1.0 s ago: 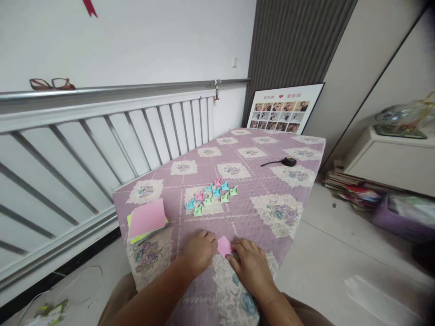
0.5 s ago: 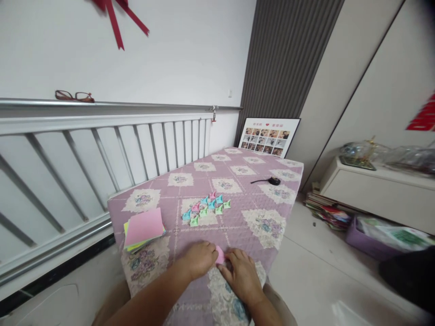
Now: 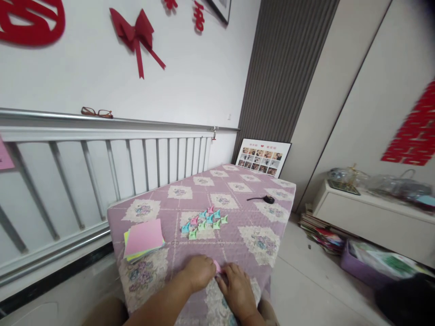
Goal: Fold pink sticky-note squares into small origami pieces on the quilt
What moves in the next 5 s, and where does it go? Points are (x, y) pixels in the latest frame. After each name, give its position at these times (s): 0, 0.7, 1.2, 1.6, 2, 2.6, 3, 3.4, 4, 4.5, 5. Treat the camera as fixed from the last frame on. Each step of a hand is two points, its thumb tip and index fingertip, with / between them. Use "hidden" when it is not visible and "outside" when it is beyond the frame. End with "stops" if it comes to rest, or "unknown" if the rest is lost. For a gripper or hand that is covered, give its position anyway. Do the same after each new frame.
small folded pink paper: (217, 267) (216, 266) (196, 297) outside outside outside outside stops
left hand: (214, 273)/(212, 273) (213, 268)/(213, 269) (188, 291)/(193, 295) (171, 323)/outside (171, 321)/(173, 321) (170, 319)/(172, 322) (168, 323)/outside outside (167, 320)/outside outside outside
right hand: (221, 277)/(222, 274) (221, 270)/(220, 272) (198, 299)/(198, 305) (185, 325)/outside (188, 322)/outside (185, 320)/outside (186, 323)/outside outside outside outside outside

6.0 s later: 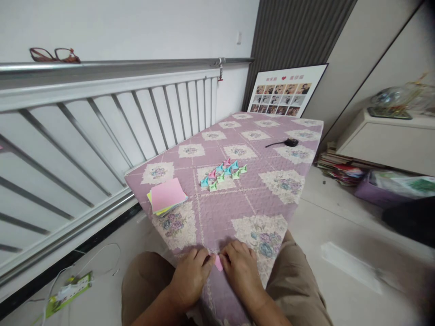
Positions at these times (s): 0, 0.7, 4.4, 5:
left hand: (206, 266)/(215, 256) (203, 266)/(211, 256) (219, 283)/(221, 268) (206, 269)/(213, 249)
right hand: (224, 253)/(224, 258) (224, 252)/(227, 257) (233, 284)/(225, 269) (228, 265)/(220, 255)

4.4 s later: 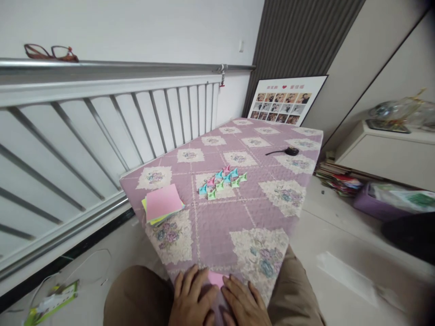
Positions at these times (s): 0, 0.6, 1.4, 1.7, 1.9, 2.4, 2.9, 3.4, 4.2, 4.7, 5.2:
small folded pink paper: (215, 279) (214, 280) (216, 281) (218, 292) (217, 306) (218, 297) outside outside outside outside outside
left hand: (213, 306)/(216, 288) (201, 289)/(209, 266) (211, 283)/(216, 277) (206, 284)/(217, 285) (207, 295)/(219, 289) (219, 302)/(220, 306) (220, 324)/outside (223, 323)/(224, 324) outside/(227, 316) outside outside/(223, 313)
right hand: (229, 308)/(220, 290) (225, 286)/(216, 274) (222, 280)/(218, 282) (223, 283)/(220, 288) (220, 298)/(224, 307) (224, 309)/(230, 319) (230, 323)/outside (229, 323)/outside outside outside outside

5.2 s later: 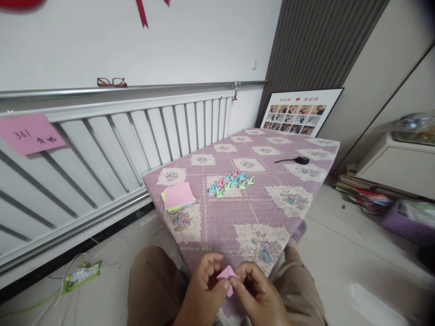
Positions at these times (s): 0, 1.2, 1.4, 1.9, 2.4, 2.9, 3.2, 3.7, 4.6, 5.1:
small folded pink paper: (228, 277) (224, 276) (224, 277) (218, 270) (218, 260) stops
left hand: (229, 282)/(224, 268) (222, 280)/(221, 289) (221, 281)/(216, 290) (215, 264)/(214, 272) (213, 257)/(216, 260) (211, 256)/(214, 256) stops
right hand: (232, 276)/(236, 284) (227, 262)/(229, 277) (226, 262)/(231, 278) (221, 264)/(225, 275) (224, 259)/(222, 260) (225, 257)/(221, 257) (224, 256)/(219, 254) (223, 256)/(219, 253) (220, 255)/(218, 256) (221, 256)/(219, 259)

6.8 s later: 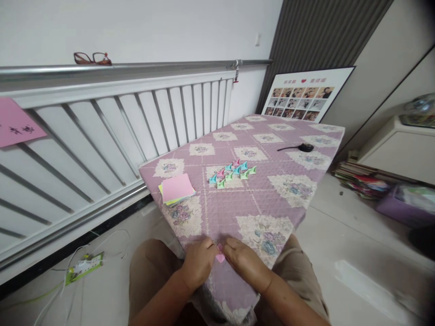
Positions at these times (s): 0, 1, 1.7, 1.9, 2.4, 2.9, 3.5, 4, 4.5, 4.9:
small folded pink paper: (220, 256) (220, 255) (219, 248) (220, 249) (220, 249) (220, 250) (221, 250) (220, 251) (225, 246) (222, 247)
left hand: (217, 251)/(216, 256) (215, 255)/(214, 257) (215, 264)/(220, 255) (215, 266)/(221, 255) (219, 270)/(222, 253) (216, 267)/(222, 255) (215, 252)/(216, 248) (217, 254)/(217, 248) (221, 244)/(219, 247) (221, 252)/(219, 255)
right hand: (223, 250)/(222, 257) (226, 251)/(221, 253) (226, 252)/(227, 255) (227, 250)/(228, 255) (227, 249)/(230, 252) (227, 249)/(231, 248) (228, 249)/(229, 245) (226, 252)/(222, 250) (227, 242)/(226, 248) (225, 247)/(224, 253)

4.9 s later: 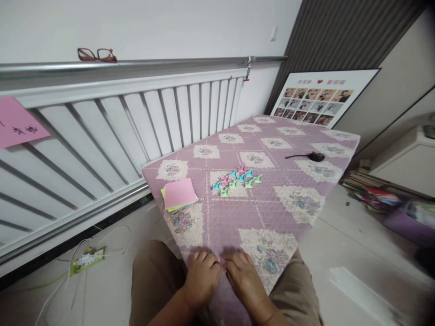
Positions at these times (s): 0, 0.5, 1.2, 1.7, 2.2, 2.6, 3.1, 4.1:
left hand: (221, 267)/(218, 269) (218, 268)/(219, 271) (215, 265)/(216, 272) (214, 263)/(217, 267) (216, 262)/(215, 266) (217, 262)/(212, 263) (217, 264)/(213, 263) (212, 262)/(212, 260)
right hand: (226, 264)/(224, 270) (224, 269)/(222, 268) (224, 264)/(226, 268) (224, 258)/(228, 265) (224, 257)/(227, 263) (223, 257)/(227, 262) (222, 258)/(227, 261) (229, 259)/(230, 259)

